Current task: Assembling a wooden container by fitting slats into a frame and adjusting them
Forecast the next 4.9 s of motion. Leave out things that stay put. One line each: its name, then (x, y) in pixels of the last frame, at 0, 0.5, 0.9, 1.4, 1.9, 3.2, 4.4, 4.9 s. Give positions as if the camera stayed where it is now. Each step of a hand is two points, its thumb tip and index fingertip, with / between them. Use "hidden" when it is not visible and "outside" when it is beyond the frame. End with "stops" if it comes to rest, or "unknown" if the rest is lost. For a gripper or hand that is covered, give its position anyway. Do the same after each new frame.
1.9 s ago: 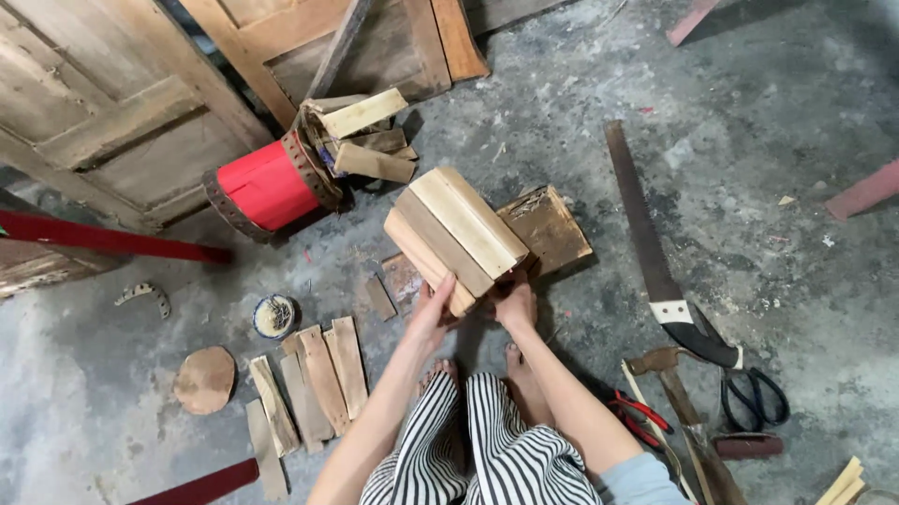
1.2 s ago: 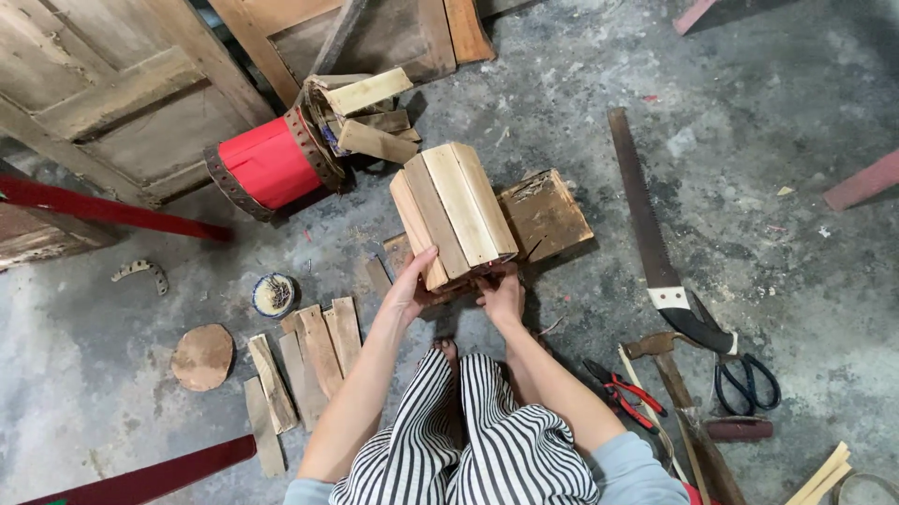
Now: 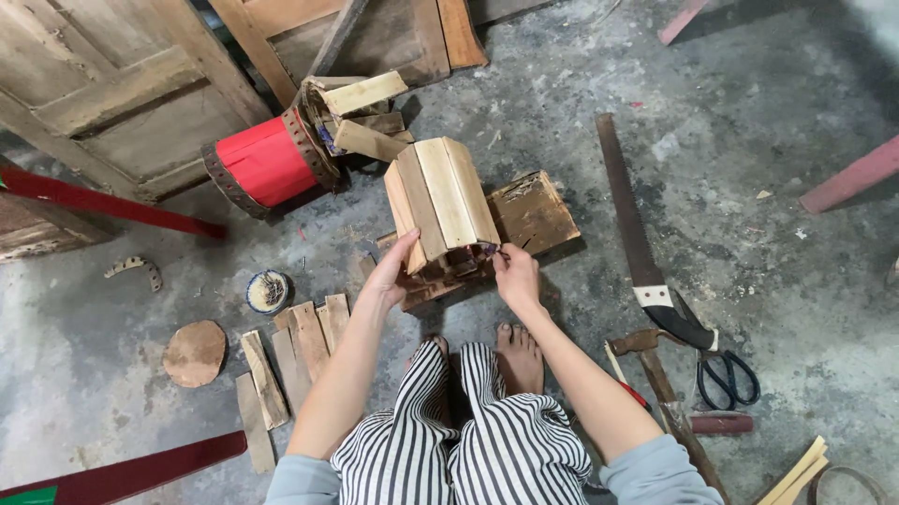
left hand: (418, 224)/(411, 237) (420, 240)/(408, 241) (424, 240)/(412, 239) (426, 238)/(415, 239) (424, 239)/(411, 238) (434, 244)/(410, 242) stops
right hand: (497, 258)/(495, 255) (490, 275)/(492, 269) (481, 307)/(471, 286) (483, 304)/(467, 287) (483, 303)/(472, 286) (492, 311)/(482, 281) (494, 303)/(478, 275) (494, 305)/(480, 286)

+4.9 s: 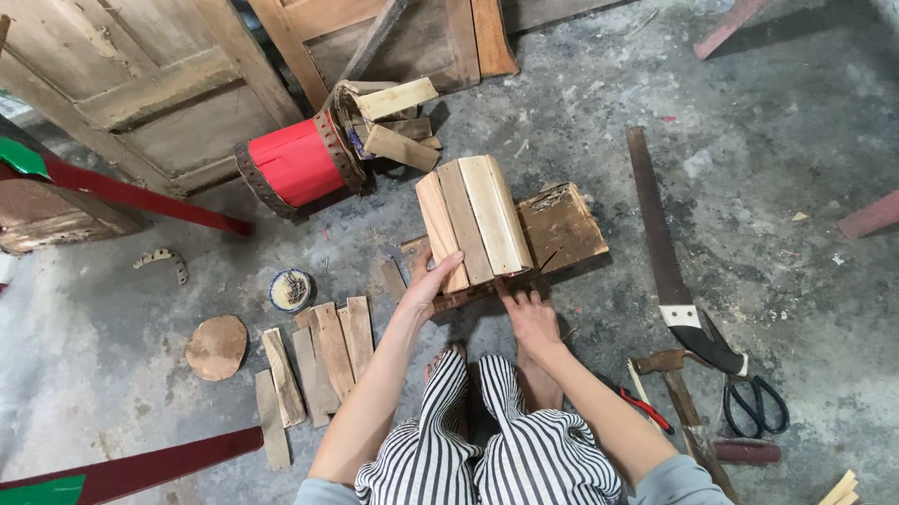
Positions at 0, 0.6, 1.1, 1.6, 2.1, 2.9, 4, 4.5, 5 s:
left hand: (465, 249)/(433, 248) (462, 250)/(427, 248) (389, 295)/(382, 290) (289, 296)/(290, 292) (291, 293)/(286, 293) (284, 290)/(286, 285) (279, 286)/(274, 278) (268, 290)/(267, 274) (275, 289)/(267, 274)

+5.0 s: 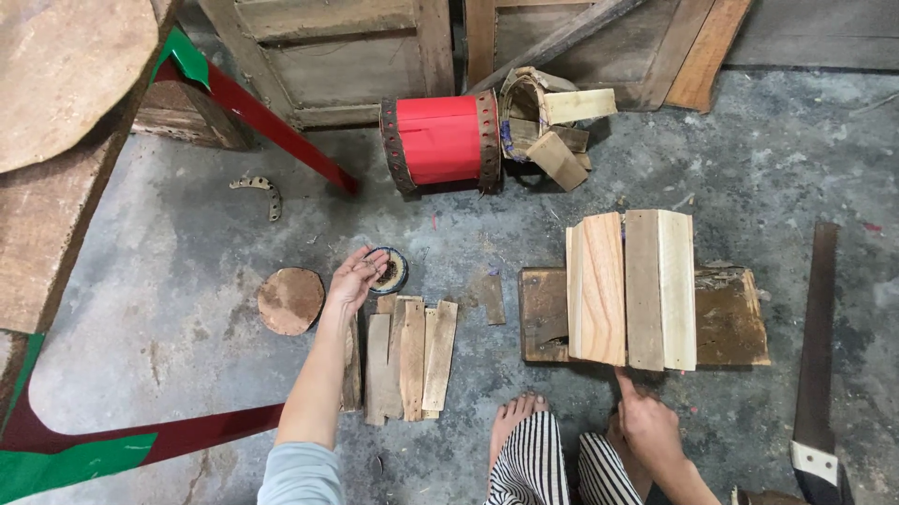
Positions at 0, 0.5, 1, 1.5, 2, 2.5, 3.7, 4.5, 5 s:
left hand: (376, 269)/(372, 249) (368, 271)/(370, 248) (365, 278)/(372, 259) (387, 277)/(377, 264) (381, 269)/(376, 264) (369, 279)/(378, 256) (369, 270)/(376, 256) (381, 268)/(381, 270) (376, 265)/(370, 265)

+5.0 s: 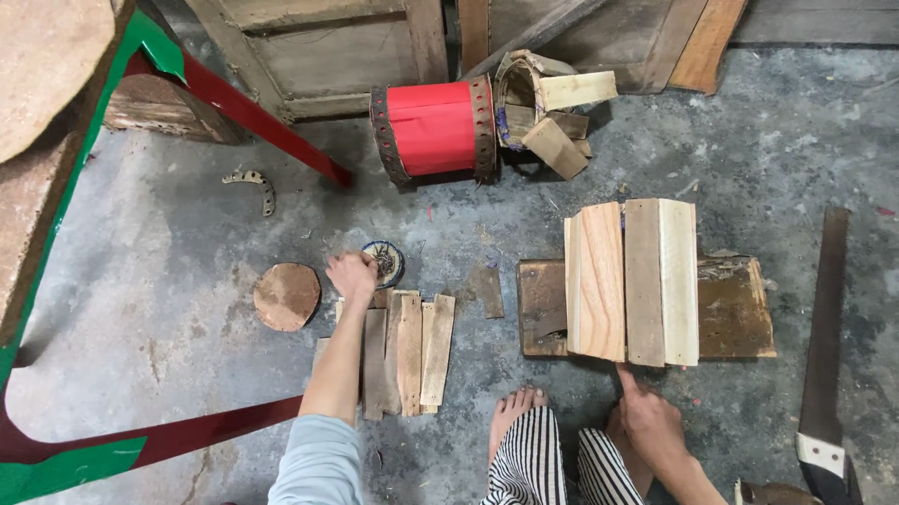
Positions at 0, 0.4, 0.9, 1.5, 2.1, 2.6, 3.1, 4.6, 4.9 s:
left hand: (373, 259)/(367, 259) (381, 257)/(377, 260) (381, 260)/(373, 265) (375, 254)/(374, 255) (361, 263)/(365, 256) (362, 274)/(371, 251) (367, 257)/(365, 254) (380, 263)/(372, 260) (372, 258)/(369, 253)

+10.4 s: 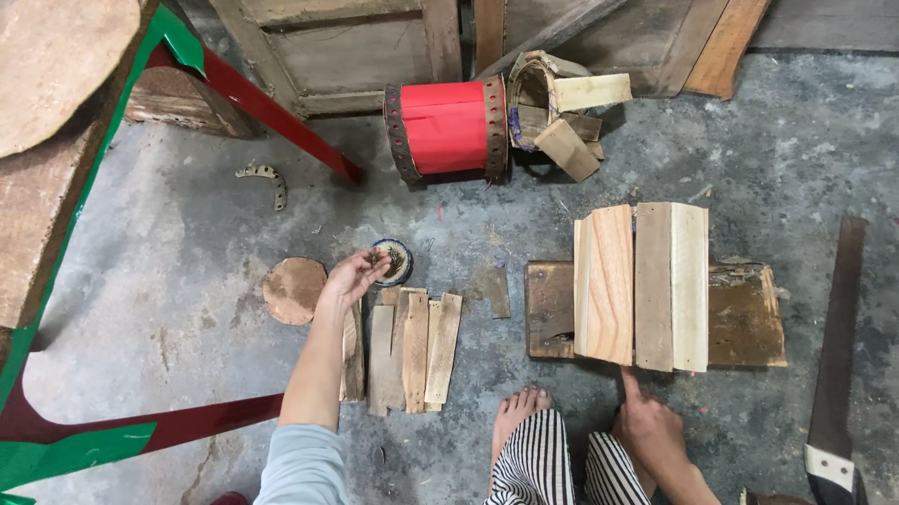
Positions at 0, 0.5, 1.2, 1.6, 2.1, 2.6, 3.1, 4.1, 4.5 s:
left hand: (371, 266)/(379, 251) (370, 252)/(376, 246) (379, 257)/(379, 249) (388, 257)/(386, 240) (456, 322)/(444, 294) (608, 381)/(606, 378) (601, 370)/(600, 363) (610, 359)/(602, 370) (615, 360)/(606, 373)
right hand: (626, 407)/(626, 365) (626, 408)/(626, 364) (628, 406)/(626, 366) (627, 408)/(625, 363) (637, 411)/(622, 364) (637, 417)/(626, 369) (633, 410)/(622, 381) (631, 416)/(622, 385) (651, 408)/(646, 374)

